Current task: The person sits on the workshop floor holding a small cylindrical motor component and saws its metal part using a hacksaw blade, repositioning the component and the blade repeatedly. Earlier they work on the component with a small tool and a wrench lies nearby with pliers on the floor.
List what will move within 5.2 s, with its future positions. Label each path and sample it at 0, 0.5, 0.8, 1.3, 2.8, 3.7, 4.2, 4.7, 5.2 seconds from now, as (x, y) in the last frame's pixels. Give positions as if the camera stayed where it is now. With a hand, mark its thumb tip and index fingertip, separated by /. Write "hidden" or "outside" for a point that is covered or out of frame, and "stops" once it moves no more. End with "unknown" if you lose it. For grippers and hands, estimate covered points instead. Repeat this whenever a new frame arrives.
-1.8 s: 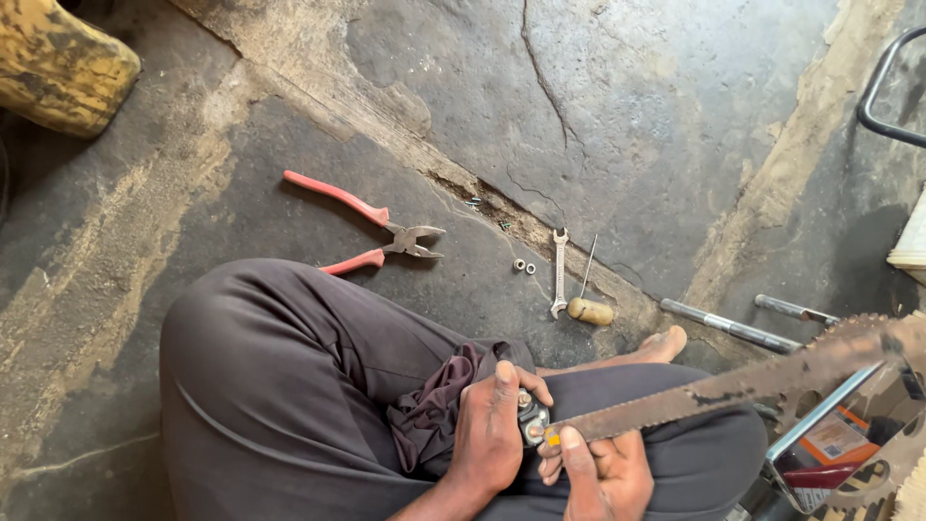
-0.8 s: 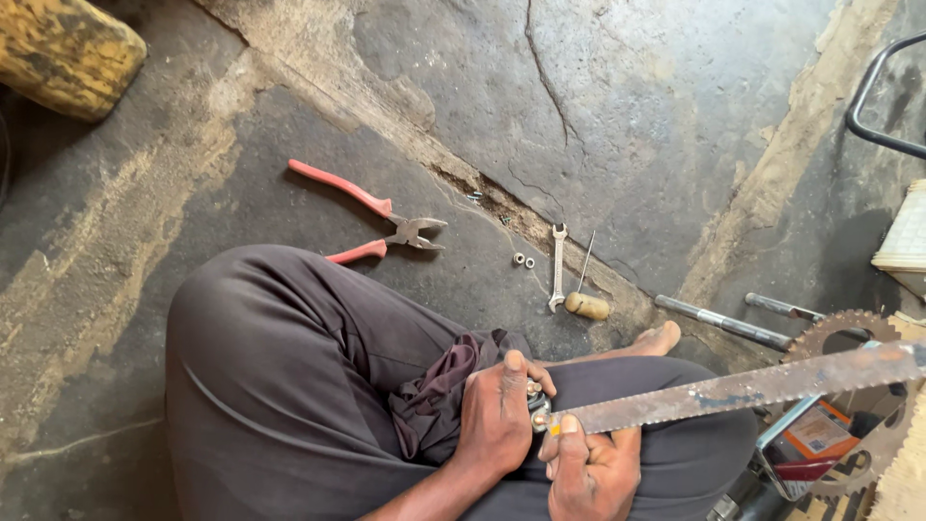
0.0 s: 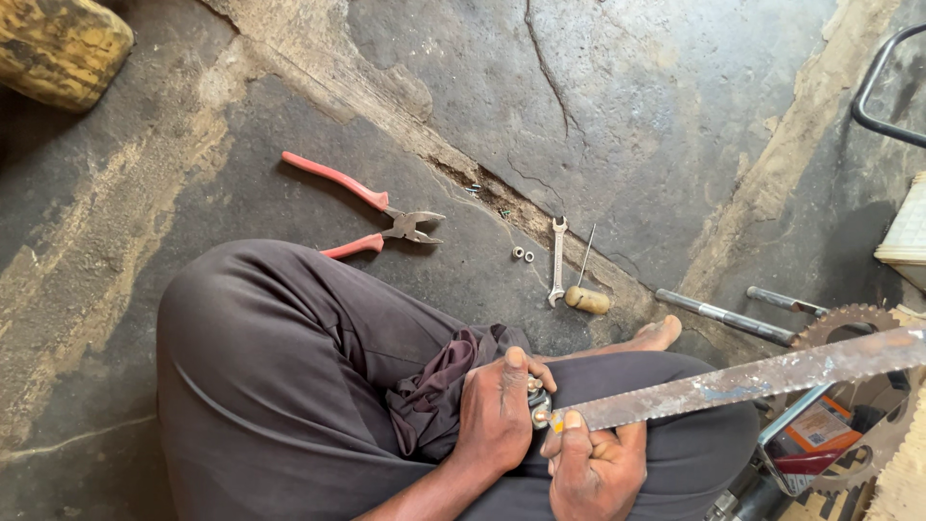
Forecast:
rusty hacksaw blade: (735, 384) (739, 368) (738, 379) (739, 389) (748, 390) (750, 400) (743, 380) stops
small black cylindrical motor solenoid: (537, 402) (531, 402) (531, 399) (533, 397) (525, 392) (521, 390) (528, 397) stops
left hand: (518, 350)/(545, 390) (517, 348)/(543, 367) (507, 343)/(540, 387) (507, 344)/(542, 387) (509, 346)/(536, 377) (498, 340)/(532, 378) (505, 346)/(538, 385) stops

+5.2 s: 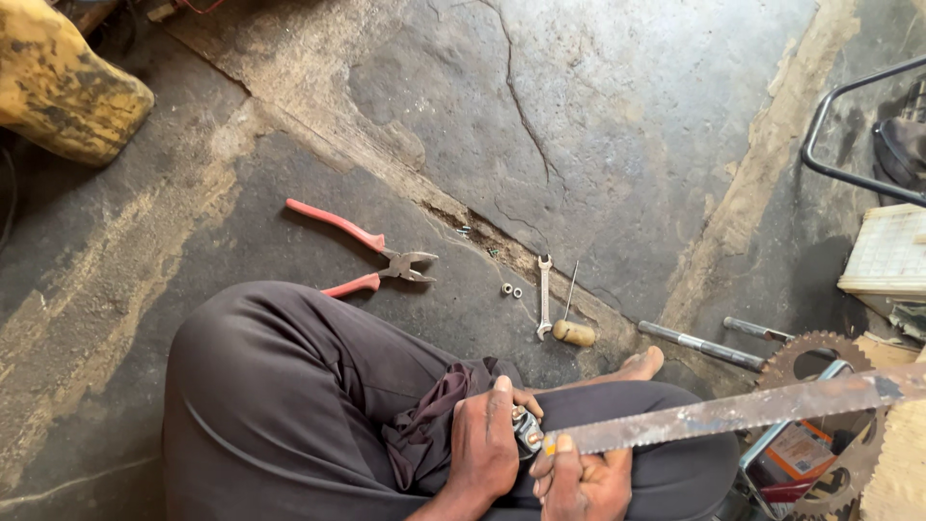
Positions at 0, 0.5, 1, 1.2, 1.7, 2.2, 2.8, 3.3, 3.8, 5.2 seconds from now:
rusty hacksaw blade: (731, 414) (733, 418) (732, 428) (731, 430) (731, 429) (732, 409) (674, 345) (700, 361) (698, 395) (686, 380)
small black cylindrical motor solenoid: (527, 430) (524, 429) (524, 429) (524, 428) (525, 430) (525, 428) (503, 407) (505, 405) (514, 416) (501, 450)
left hand: (502, 378)/(534, 414) (499, 377)/(532, 415) (501, 376)/(532, 416) (501, 376)/(533, 417) (501, 378)/(534, 416) (501, 378)/(533, 416) (486, 354)/(517, 392) (490, 352)/(522, 392) (500, 362)/(528, 404) (538, 464)/(518, 424)
right hand: (565, 443)/(587, 415) (564, 444)/(585, 419) (562, 445)/(580, 425) (563, 445)/(582, 425) (565, 443)/(584, 421) (566, 444)/(587, 417) (534, 407)/(540, 404) (543, 416)/(556, 410) (565, 426)/(580, 402) (550, 438)/(551, 434)

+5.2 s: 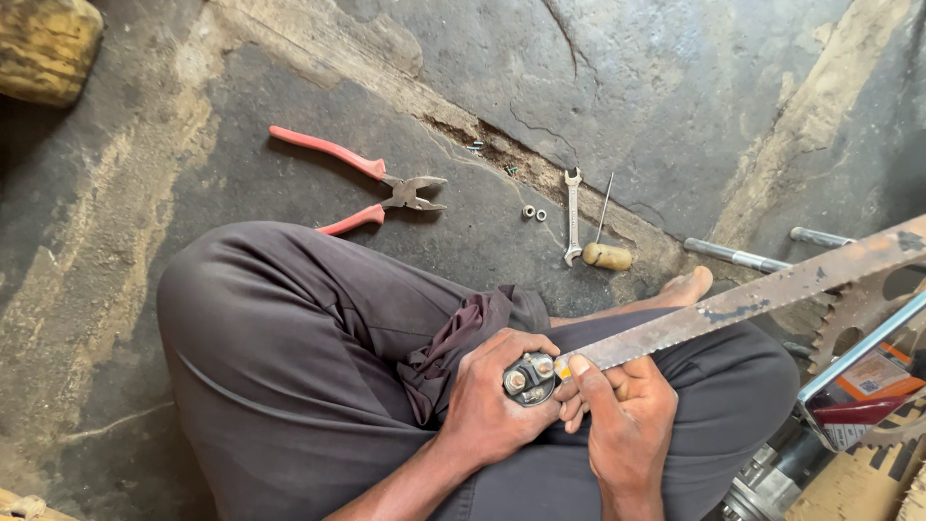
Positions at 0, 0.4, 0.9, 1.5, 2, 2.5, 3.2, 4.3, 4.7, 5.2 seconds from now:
rusty hacksaw blade: (741, 302) (740, 312) (740, 309) (741, 309) (743, 315) (747, 326) (751, 324) (751, 324) (755, 328) (762, 318)
left hand: (568, 392)/(547, 354) (560, 400)/(551, 360) (571, 403)/(556, 367) (566, 403)/(553, 364) (566, 407)/(558, 370) (562, 406)/(560, 369) (562, 407)/(560, 370) (558, 408)/(559, 368) (558, 410)/(561, 371) (567, 404)/(564, 370)
right hand: (582, 365)/(584, 360) (586, 366)/(586, 368) (584, 366)/(588, 370) (583, 366)/(587, 370) (585, 368)/(591, 374) (589, 370)/(594, 369) (588, 372)/(596, 371) (592, 368)/(599, 374) (588, 372)/(594, 378) (594, 373)/(601, 366)

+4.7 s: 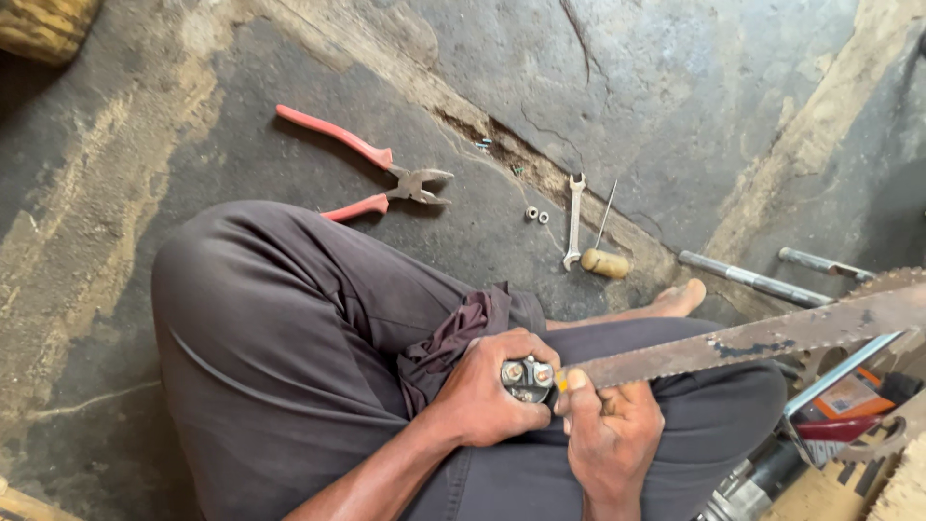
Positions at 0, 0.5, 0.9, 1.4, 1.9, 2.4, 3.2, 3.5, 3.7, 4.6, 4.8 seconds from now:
rusty hacksaw blade: (741, 343) (747, 334) (751, 347) (754, 338) (753, 332) (750, 329) (752, 319) (753, 326) (754, 330) (748, 325) (744, 319)
left hand: (546, 412)/(551, 374) (554, 406)/(554, 373) (561, 404)/(553, 368) (568, 406)/(556, 366) (566, 406)/(556, 369) (552, 406)/(553, 370) (553, 406)/(552, 370) (553, 405)/(553, 369) (553, 408)/(553, 369) (548, 411)/(552, 371) (546, 412)/(551, 372)
right hand: (576, 377)/(581, 383) (582, 378)/(589, 372) (583, 375)/(590, 368) (582, 372)/(587, 368) (586, 373)/(590, 365) (583, 372)/(587, 368) (582, 370)/(587, 364) (587, 368)/(592, 367) (585, 370)/(591, 368) (578, 368)/(585, 366) (575, 368)/(583, 368)

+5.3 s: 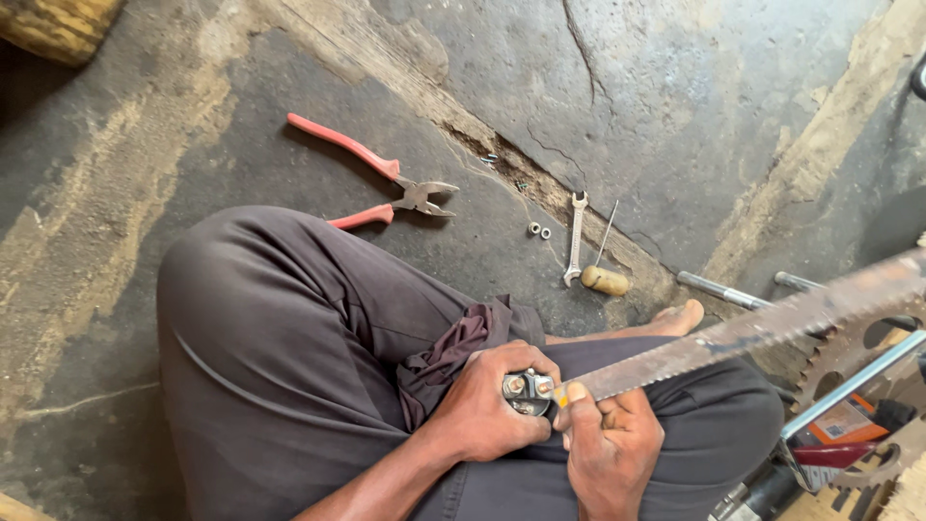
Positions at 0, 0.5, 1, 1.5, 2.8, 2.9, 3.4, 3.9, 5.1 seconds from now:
rusty hacksaw blade: (738, 336) (743, 339) (754, 370) (762, 367) (759, 381) (760, 382) (759, 385) (758, 376) (760, 409)
small black cylindrical motor solenoid: (527, 391) (532, 392) (534, 393) (537, 392) (535, 396) (537, 395) (535, 396) (537, 394) (542, 402)
left hand: (547, 424)/(550, 387) (561, 424)/(552, 391) (556, 426)/(550, 384) (549, 420)/(551, 369) (557, 421)/(548, 372) (553, 424)/(548, 371) (551, 423)/(547, 371) (565, 416)/(547, 368) (554, 426)/(548, 371)

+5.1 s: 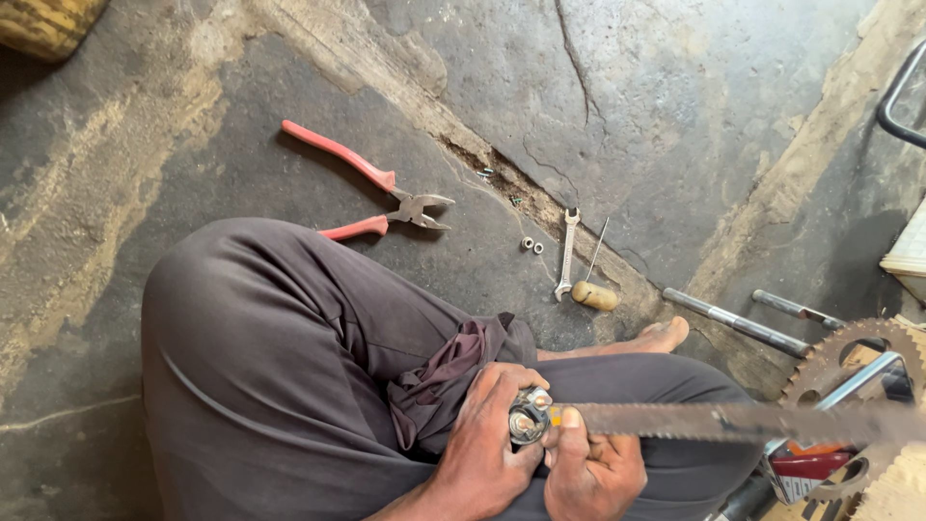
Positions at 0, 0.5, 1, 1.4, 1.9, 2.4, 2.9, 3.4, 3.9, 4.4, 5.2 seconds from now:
rusty hacksaw blade: (738, 423) (737, 427) (733, 412) (736, 401) (738, 403) (738, 395) (736, 395) (736, 406) (737, 404) (739, 408) (739, 419)

